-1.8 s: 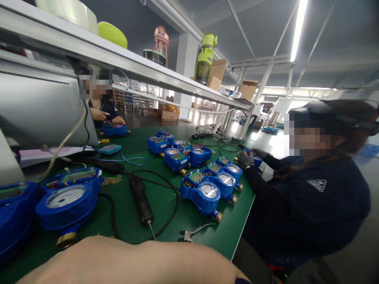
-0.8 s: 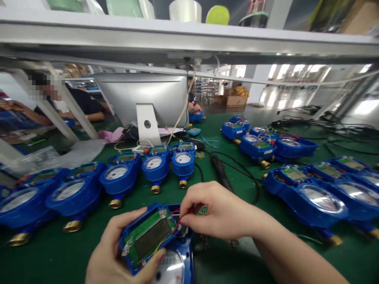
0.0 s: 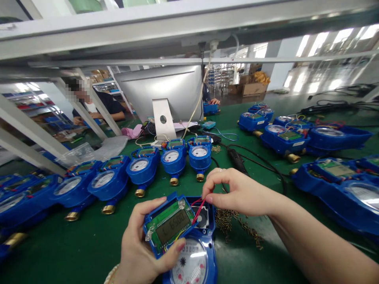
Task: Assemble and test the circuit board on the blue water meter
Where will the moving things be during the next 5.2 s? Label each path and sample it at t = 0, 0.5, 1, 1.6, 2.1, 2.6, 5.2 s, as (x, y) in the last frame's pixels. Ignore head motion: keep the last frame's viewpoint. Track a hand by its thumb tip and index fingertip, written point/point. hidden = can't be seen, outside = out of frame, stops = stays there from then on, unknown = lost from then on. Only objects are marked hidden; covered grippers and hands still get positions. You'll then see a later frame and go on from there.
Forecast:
left hand: (184, 231)/(163, 203) (182, 231)/(161, 203) (182, 230)/(162, 202) (180, 239)/(161, 201) (178, 249)/(160, 206) (175, 241)/(161, 199) (175, 246)/(168, 201)
right hand: (207, 199)/(206, 202) (204, 220)/(200, 213) (205, 216)/(202, 216) (200, 223)/(195, 223) (202, 231)/(197, 231) (189, 221)/(189, 221) (185, 221)/(187, 226)

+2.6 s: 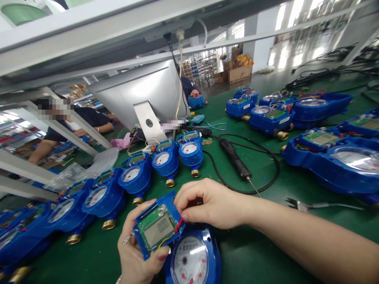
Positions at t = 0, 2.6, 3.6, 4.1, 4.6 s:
left hand: (168, 244)/(151, 205) (166, 249)/(161, 204) (172, 248)/(151, 203) (171, 248)/(151, 204) (171, 230)/(142, 209)
right hand: (179, 221)/(180, 221) (177, 221)/(181, 225) (186, 215)/(181, 222) (183, 218)/(182, 225) (183, 232)/(182, 231)

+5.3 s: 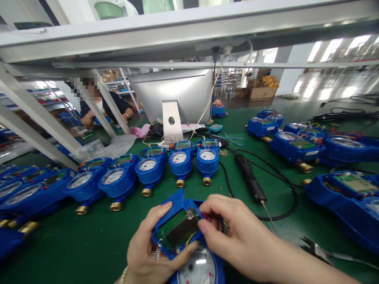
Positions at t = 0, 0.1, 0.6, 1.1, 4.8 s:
LCD circuit board in blue holder: (179, 226) (180, 227) (182, 227) (179, 228) (224, 219)
left hand: (189, 235)/(167, 205) (189, 235)/(166, 205) (192, 236)/(170, 206) (187, 234)/(166, 207) (192, 218)/(186, 224)
right hand: (202, 223)/(204, 231) (203, 224)/(201, 232) (206, 224)/(199, 228) (209, 224)/(207, 234) (228, 240)/(224, 212)

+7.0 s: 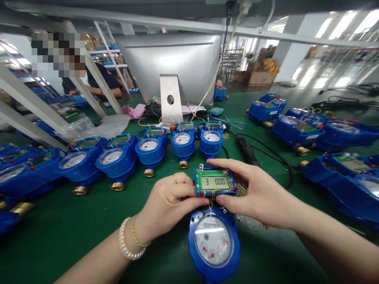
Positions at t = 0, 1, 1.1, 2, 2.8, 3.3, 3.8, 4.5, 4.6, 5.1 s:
LCD circuit board in blue holder: (215, 182) (216, 183) (215, 183) (214, 183) (217, 186) (219, 183) (215, 186) (216, 185) (212, 182) (207, 182)
left hand: (207, 201)/(204, 202) (207, 201)/(207, 201) (208, 202)/(206, 202) (206, 196)/(205, 201) (201, 195)/(202, 208) (203, 207)/(201, 207) (217, 207)/(212, 174) (213, 199)/(205, 174) (211, 196)/(202, 172) (209, 192)/(198, 171)
right hand: (221, 195)/(209, 161) (221, 196)/(208, 164) (220, 196)/(208, 164) (211, 200)/(207, 164) (208, 206)/(205, 168) (208, 195)/(208, 166) (209, 198)/(208, 171) (218, 212)/(208, 157) (230, 199)/(225, 160) (213, 242)/(201, 210)

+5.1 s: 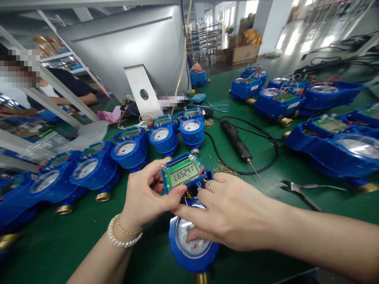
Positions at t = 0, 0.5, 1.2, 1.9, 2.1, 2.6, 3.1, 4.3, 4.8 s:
LCD circuit board in blue holder: (184, 174) (179, 175) (182, 177) (192, 191) (192, 188) (194, 189) (196, 187) (196, 185) (193, 184)
left hand: (185, 185)/(174, 166) (183, 186)/(176, 168) (185, 188)/(176, 169) (194, 205)/(184, 172) (195, 204)/(187, 171) (196, 205)/(187, 172) (194, 202)/(189, 170) (197, 201)/(189, 184) (182, 202)/(184, 168)
right hand: (191, 235)/(178, 205) (199, 204)/(200, 199) (187, 190)/(205, 193) (201, 187)/(195, 173) (204, 185)/(195, 175) (206, 178)/(191, 172) (212, 179)/(196, 164) (196, 206)/(183, 169) (193, 196)/(181, 169)

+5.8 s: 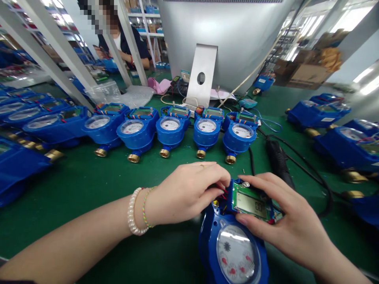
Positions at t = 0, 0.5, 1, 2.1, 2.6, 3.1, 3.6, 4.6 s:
LCD circuit board in blue holder: (252, 203) (252, 203) (250, 203) (242, 201) (241, 201) (243, 202) (240, 202) (245, 204)
left hand: (221, 190)/(226, 190) (217, 193)/(230, 193) (212, 192)/(218, 190) (231, 213)/(235, 178) (230, 210)/(234, 177) (238, 213)/(243, 182) (233, 211)/(242, 184) (235, 211)/(242, 184)
right hand: (238, 210)/(240, 179) (240, 211)/(240, 180) (237, 211)/(238, 180) (232, 219)/(235, 177) (253, 211)/(247, 179) (256, 215)/(247, 180) (272, 210)/(253, 181) (263, 218)/(252, 184)

